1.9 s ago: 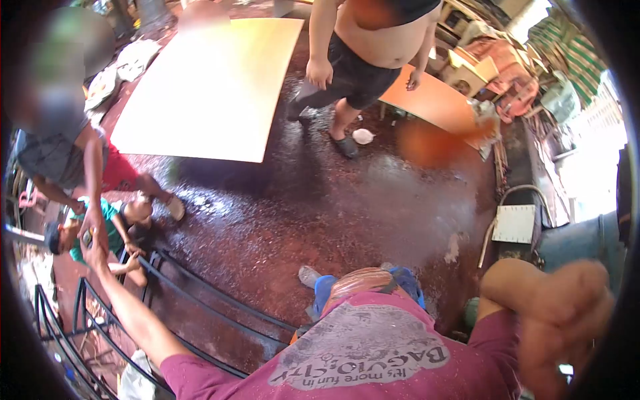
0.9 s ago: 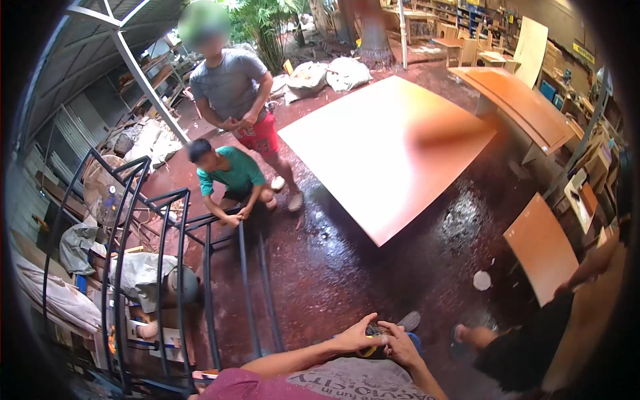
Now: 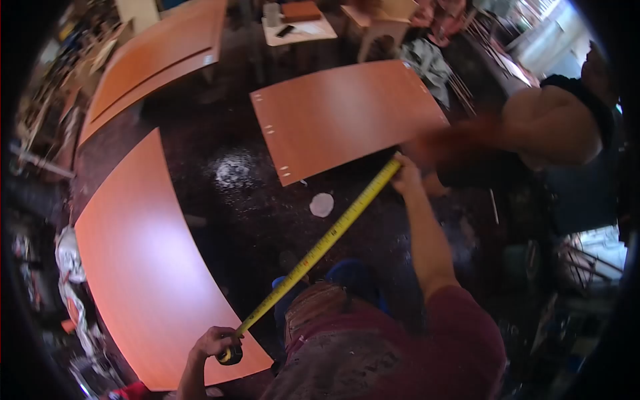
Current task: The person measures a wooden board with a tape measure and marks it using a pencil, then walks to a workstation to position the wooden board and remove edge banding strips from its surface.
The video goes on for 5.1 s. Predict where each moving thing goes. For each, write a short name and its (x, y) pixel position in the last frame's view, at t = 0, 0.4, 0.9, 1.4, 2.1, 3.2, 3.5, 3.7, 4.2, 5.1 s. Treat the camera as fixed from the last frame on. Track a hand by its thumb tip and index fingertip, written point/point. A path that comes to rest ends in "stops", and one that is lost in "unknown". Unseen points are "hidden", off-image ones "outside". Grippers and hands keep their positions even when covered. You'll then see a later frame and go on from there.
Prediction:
yellow and black tape measure: (229, 353) (254, 248) (281, 181) (275, 180) (269, 187) stops
left hand: (237, 338)/(242, 337) (268, 237)/(268, 243) (288, 174)/(284, 177) (283, 170)/(279, 176) (278, 176)/(277, 181) stops
right hand: (393, 159)/(391, 161) (315, 195)/(314, 197) (400, 140)/(398, 141) (385, 145)/(385, 148) (291, 183)/(292, 173) (285, 179)/(293, 168) stops

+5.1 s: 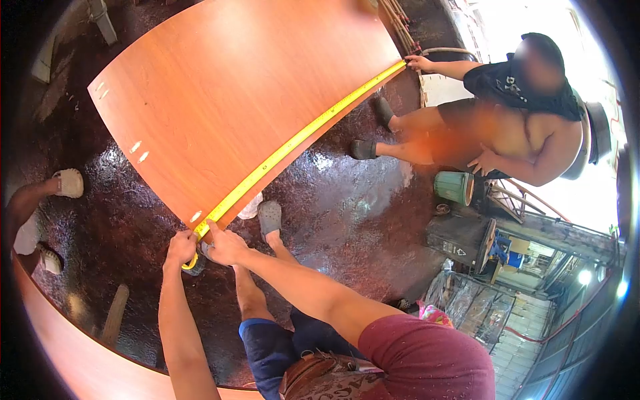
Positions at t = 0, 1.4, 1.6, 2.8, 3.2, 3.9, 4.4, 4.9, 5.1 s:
yellow and black tape measure: (194, 263) (195, 270) (195, 270) (190, 270) (184, 261) (168, 255) (170, 257) stops
left hand: (194, 234)/(194, 241) (194, 241)/(197, 240) (194, 241)/(197, 240) (193, 243)/(195, 240) (189, 234)/(193, 236) (175, 228)/(176, 226) (178, 229)/(179, 226) stops
right hand: (213, 248)/(214, 218) (219, 253)/(215, 226) (219, 255)/(216, 225) (188, 301)/(173, 287) (270, 321)/(261, 307) (300, 331)/(293, 321) (300, 327)/(294, 316) (295, 329)/(290, 319) (292, 330)/(287, 320)

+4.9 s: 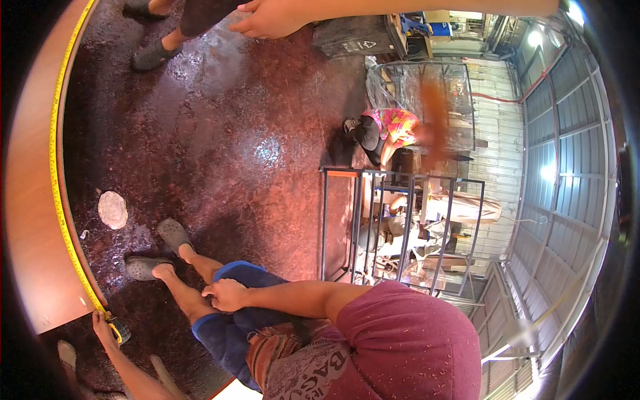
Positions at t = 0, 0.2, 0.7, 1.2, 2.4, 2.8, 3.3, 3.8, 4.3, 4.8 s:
yellow and black tape measure: (119, 331) (120, 330) (123, 326) (125, 321) (210, 387) outside outside outside outside outside
left hand: (99, 311)/(101, 308) (99, 311)/(101, 308) (105, 311)/(103, 304) (103, 310)/(102, 305) (195, 394)/(183, 378) outside outside outside outside outside
right hand: (216, 301)/(205, 294) (215, 303)/(205, 297) outside unknown

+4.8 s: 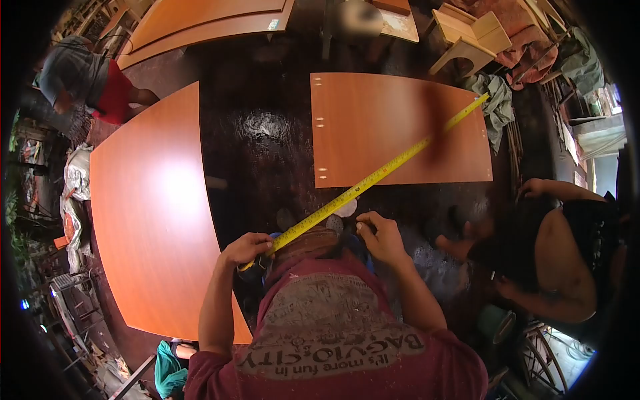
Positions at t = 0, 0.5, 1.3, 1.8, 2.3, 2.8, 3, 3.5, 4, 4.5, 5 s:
yellow and black tape measure: (256, 264) (265, 263) (296, 185) (302, 189) (299, 188) (297, 185) stops
left hand: (271, 246)/(274, 249) (284, 243)/(285, 246) (311, 181)/(310, 185) (316, 184)/(314, 187) (313, 181)/(312, 184) stops
right hand: (361, 228)/(361, 220) (375, 232)/(377, 224) (412, 182)/(417, 186) (413, 182)/(424, 185) (414, 179)/(423, 180) (414, 178)/(420, 177) stops

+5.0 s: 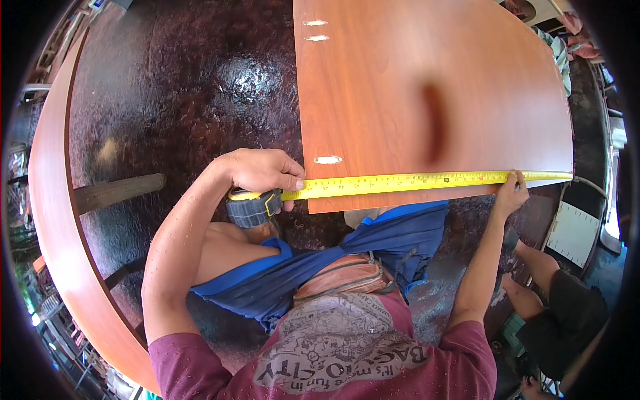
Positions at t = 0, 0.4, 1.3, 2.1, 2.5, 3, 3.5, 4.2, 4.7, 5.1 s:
yellow and black tape measure: (254, 207) (252, 206) (253, 206) (258, 205) (264, 199) (271, 195) (269, 198) hidden hidden hidden
left hand: (303, 186)/(298, 198) (303, 187)/(296, 198) (303, 187)/(299, 198) (302, 189)/(300, 198) (308, 191)/(302, 197) (308, 189)/(307, 191) (304, 193)/(302, 195) (307, 185)/(308, 188) (299, 186)/(298, 189) (296, 188)/(296, 192)
right hand: (513, 172)/(517, 172) (515, 172)/(519, 172) (516, 176)/(520, 175) (516, 174)/(519, 174) (514, 165)/(518, 165) (524, 147)/(537, 143) unknown

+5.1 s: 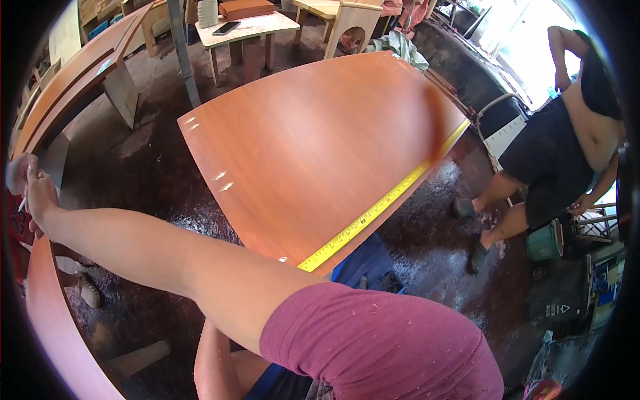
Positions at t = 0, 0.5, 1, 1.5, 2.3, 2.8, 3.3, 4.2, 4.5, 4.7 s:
pale wooden pencil: (23, 202) (275, 158) (330, 236) (319, 243) (314, 252) (314, 252) (315, 250) (321, 246) (378, 213) (446, 180)
left hand: (269, 290)/(271, 293) (280, 296)/(281, 301) (279, 294)/(279, 305) (279, 294)/(279, 304) (278, 294)/(280, 303) (278, 294)/(280, 303) (279, 294)/(280, 303) (279, 296)/(279, 303) (275, 293)/(274, 303) (272, 287)/(272, 293)
right hand: (39, 157)/(30, 183) (281, 132)/(263, 157) (315, 253)/(318, 252) (301, 271)/(305, 263) (299, 271)/(305, 268) (298, 270)/(304, 267) (298, 270)/(305, 267) (300, 267)/(306, 264) (352, 205)/(348, 214) (437, 169)/(431, 175)

